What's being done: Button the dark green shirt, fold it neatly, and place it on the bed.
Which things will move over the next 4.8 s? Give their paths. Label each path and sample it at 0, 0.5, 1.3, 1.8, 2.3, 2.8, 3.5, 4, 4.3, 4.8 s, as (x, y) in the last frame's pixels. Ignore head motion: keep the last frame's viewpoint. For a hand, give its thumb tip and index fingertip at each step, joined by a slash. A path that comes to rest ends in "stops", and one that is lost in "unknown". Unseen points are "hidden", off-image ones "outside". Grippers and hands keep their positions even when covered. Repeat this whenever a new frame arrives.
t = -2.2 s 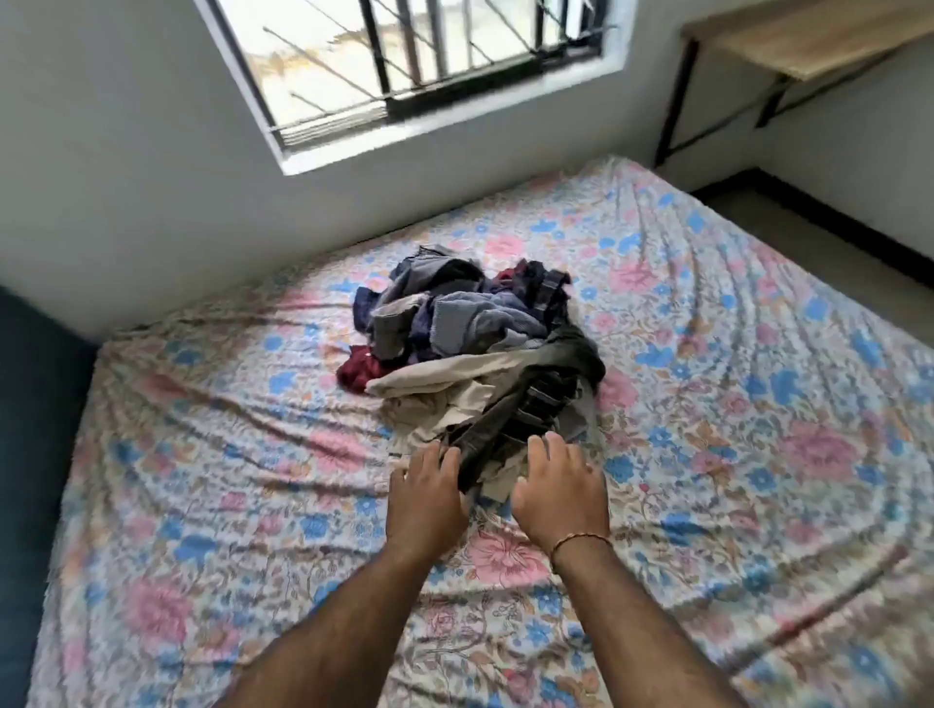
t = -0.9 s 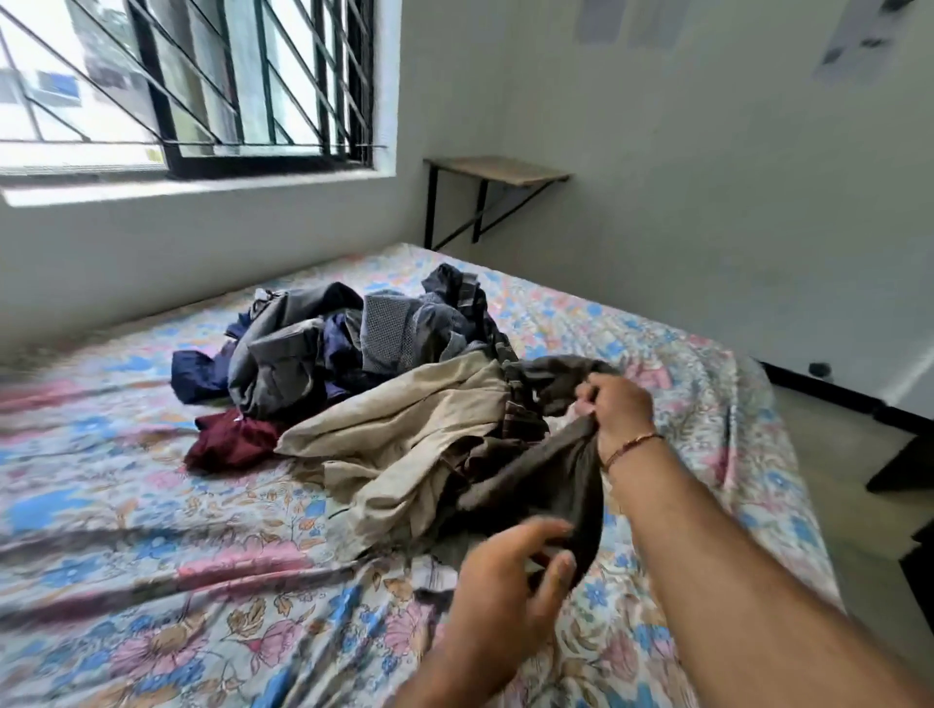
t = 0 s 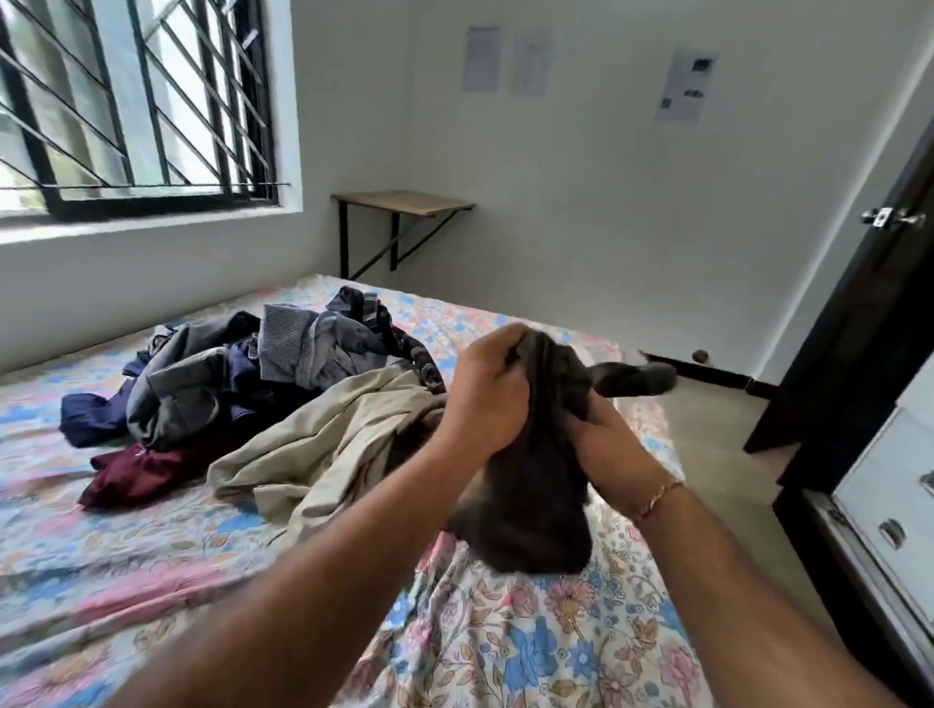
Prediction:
dark green shirt: (533, 474) outside (503, 673) (457, 682) outside outside (432, 570) (650, 294) (918, 267) (883, 349)
left hand: (522, 359)/(533, 368) (535, 674)/(539, 640) (395, 580)/(386, 588) (379, 527)/(375, 529) (393, 556)/(405, 565) (429, 579)/(440, 572) (404, 447)/(438, 387) (563, 27)/(571, 21) outside (874, 48)/(853, 149)
right hand: (539, 407)/(526, 394) (657, 671)/(651, 647) (561, 604)/(564, 594) (462, 696)/(451, 670) (464, 608)/(448, 558) (418, 572)/(426, 536) (497, 406)/(498, 405) outside outside outside

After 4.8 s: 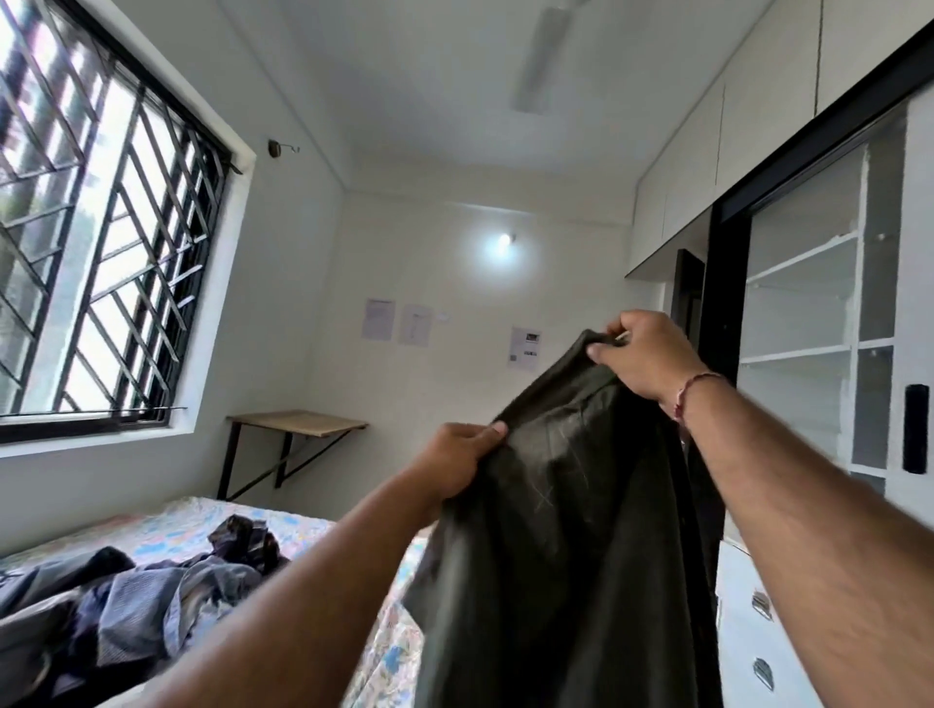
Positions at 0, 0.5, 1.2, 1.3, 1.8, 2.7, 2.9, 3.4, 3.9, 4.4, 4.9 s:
dark green shirt: (569, 547) (472, 554) (494, 543) (492, 537) (475, 511) outside outside outside outside outside outside
left hand: (506, 424)/(513, 457) (422, 397)/(407, 430) (343, 322)/(365, 301) (355, 314)/(374, 309) (333, 292)/(310, 312) outside outside outside outside outside outside
right hand: (585, 348)/(597, 345) (591, 377)/(575, 378) (617, 371)/(631, 377) (613, 370)/(631, 375) (701, 326)/(677, 335) outside outside outside outside outside outside

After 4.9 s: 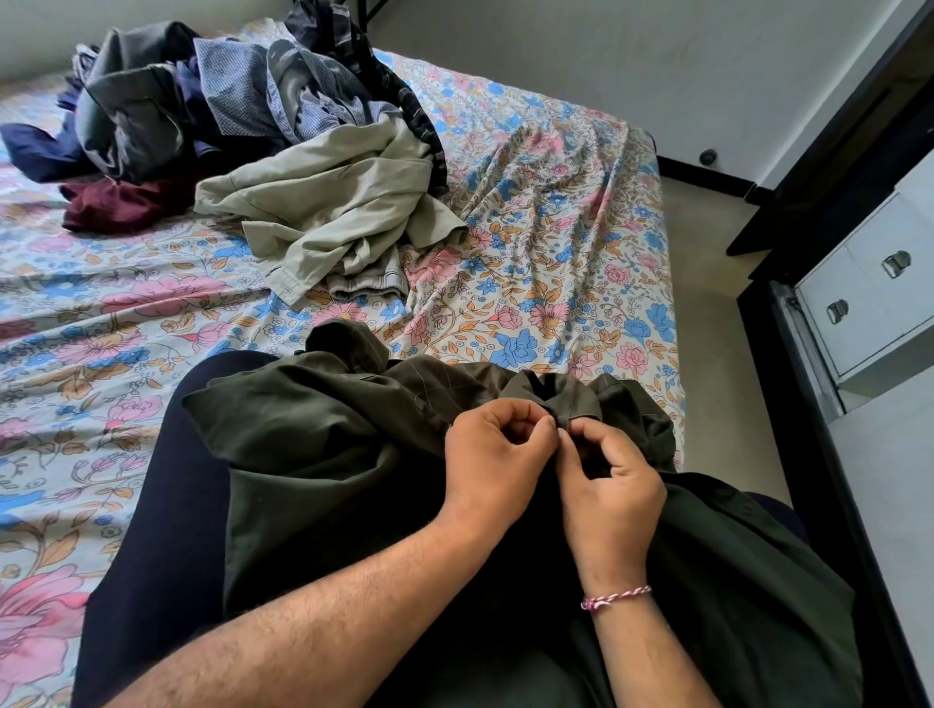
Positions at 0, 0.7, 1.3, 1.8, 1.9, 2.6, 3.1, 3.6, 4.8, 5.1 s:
dark green shirt: (518, 562) (512, 554) (512, 562) (517, 561) (517, 562) (506, 564) (509, 553) (507, 544) (511, 544) (515, 492)
left hand: (548, 421)/(554, 425) (535, 413)/(555, 425) (544, 424)/(547, 427) (536, 419)/(546, 425) (532, 420)/(544, 426) (527, 423)/(534, 426) (528, 405)/(532, 410) (532, 412)/(528, 427) (552, 423)/(559, 377) (494, 314)/(498, 310)
right hand: (557, 434)/(566, 427) (548, 435)/(551, 412) (560, 437)/(566, 423) (548, 436)/(551, 424) (546, 435)/(549, 421) (542, 441)/(529, 414) (545, 423)/(548, 408) (552, 419)/(545, 407) (578, 399)/(580, 395) (627, 374)/(634, 377)

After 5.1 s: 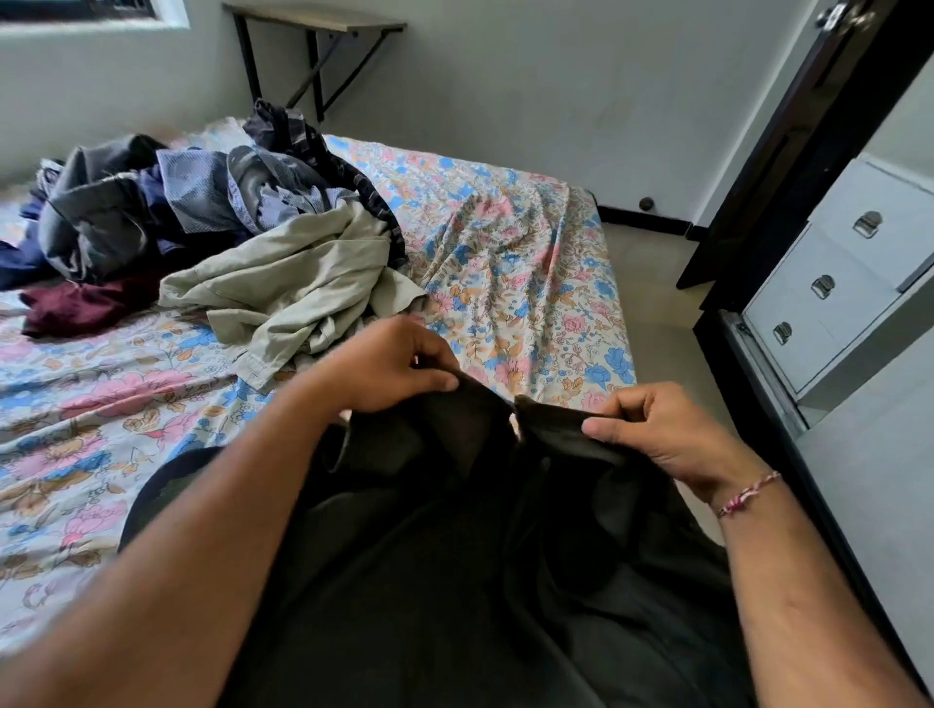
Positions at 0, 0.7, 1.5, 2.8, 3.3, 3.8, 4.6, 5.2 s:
dark green shirt: (489, 562) (499, 599) (498, 553) (495, 627) (496, 633) (498, 629) (491, 618) (461, 615)
left hand: (452, 386)/(455, 382) (491, 508)/(497, 497) (478, 393)/(461, 403) (528, 488)/(522, 489) (529, 485)/(531, 492) (526, 488)/(524, 495) (517, 484)/(528, 492) (487, 456)/(475, 458)
right hand: (582, 430)/(588, 433) (529, 519)/(534, 534) (607, 370)/(605, 390) (546, 496)/(556, 482) (545, 497)/(557, 482) (540, 502)/(541, 484) (527, 500)/(528, 485) (555, 501)/(560, 505)

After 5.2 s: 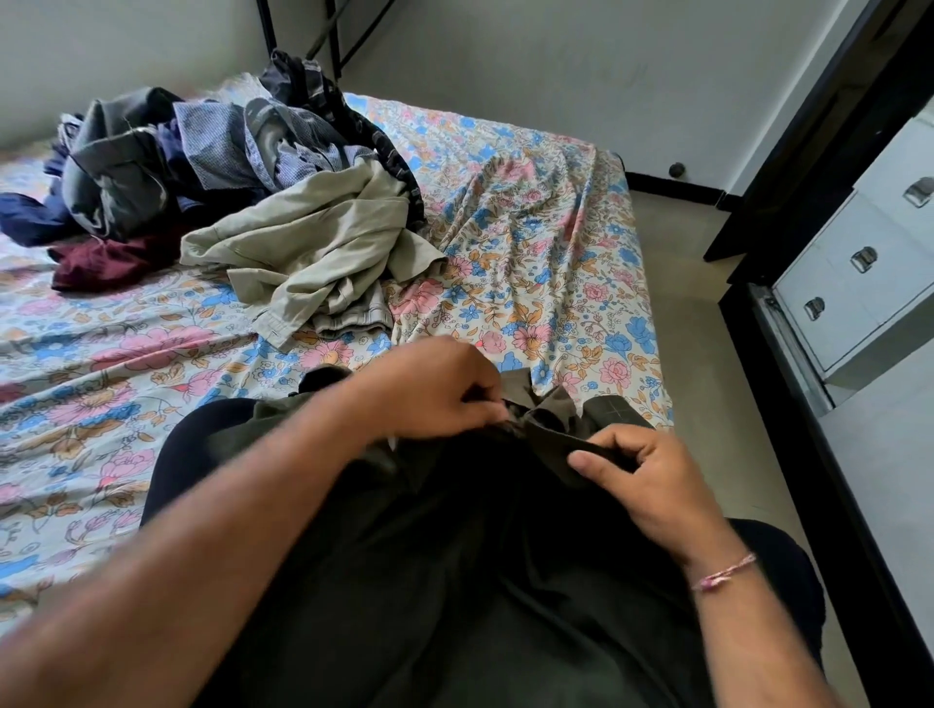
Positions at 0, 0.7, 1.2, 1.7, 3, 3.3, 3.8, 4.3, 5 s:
dark green shirt: (474, 562) (490, 492) (484, 537) (488, 533) (500, 554) (502, 557) (495, 556) (494, 561) (488, 545)
left hand: (504, 412)/(491, 414) (465, 383)/(467, 369) (480, 483)/(477, 465) (458, 440)/(463, 427) (523, 448)/(529, 428) (517, 443)/(517, 426) (514, 451)/(510, 431) (517, 445)/(525, 453) (510, 414)/(509, 430)
right hand: (571, 459)/(576, 463) (591, 418)/(611, 427) (566, 478)/(562, 493) (588, 474)/(587, 469) (538, 456)/(547, 446) (535, 465)/(537, 447) (527, 465)/(527, 440) (534, 453)/(529, 437) (528, 470)/(525, 456)

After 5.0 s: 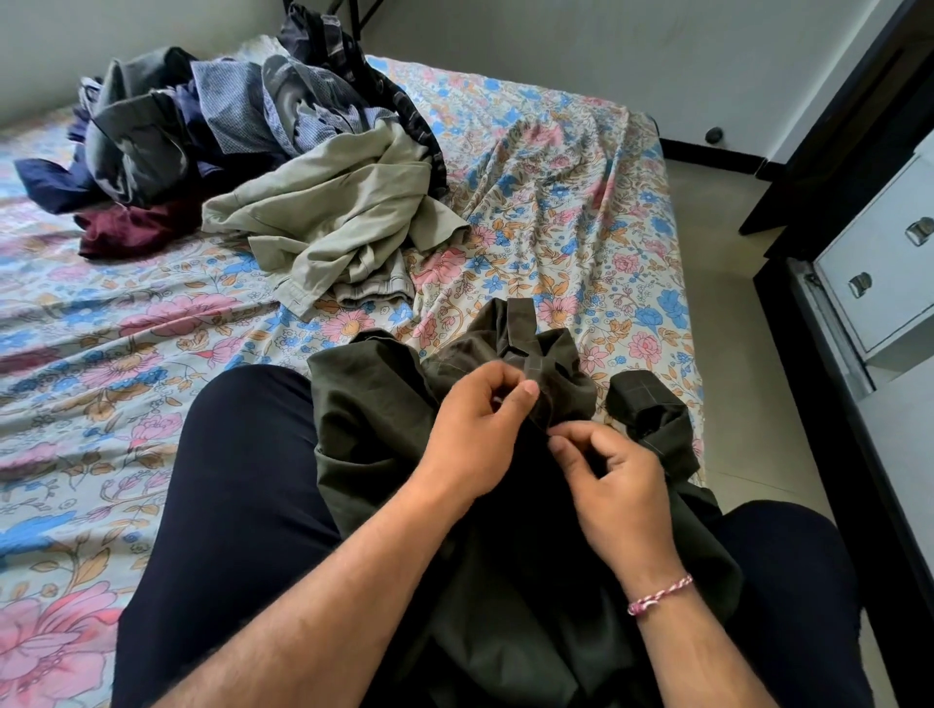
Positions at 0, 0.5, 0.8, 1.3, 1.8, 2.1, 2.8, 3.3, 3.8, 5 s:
dark green shirt: (511, 518) (524, 411) (548, 395) (528, 485) (531, 505) (529, 511) (526, 517) (526, 516) (524, 517) (527, 439)
left hand: (536, 386)/(535, 403) (477, 241)/(490, 243) (504, 223)/(523, 208) (533, 415)/(545, 396) (549, 428)/(548, 411) (543, 428)/(540, 406) (543, 428)/(548, 437) (542, 423)/(548, 435) (554, 423)/(555, 437) (428, 268)/(432, 257)
right hand: (553, 444)/(551, 430) (640, 293)/(646, 299) (670, 235)/(676, 235) (563, 437)/(572, 433) (565, 438)/(572, 426) (568, 443)/(566, 426) (555, 441)/(556, 419) (553, 443)/(552, 424) (566, 432)/(571, 429) (644, 302)/(647, 297)

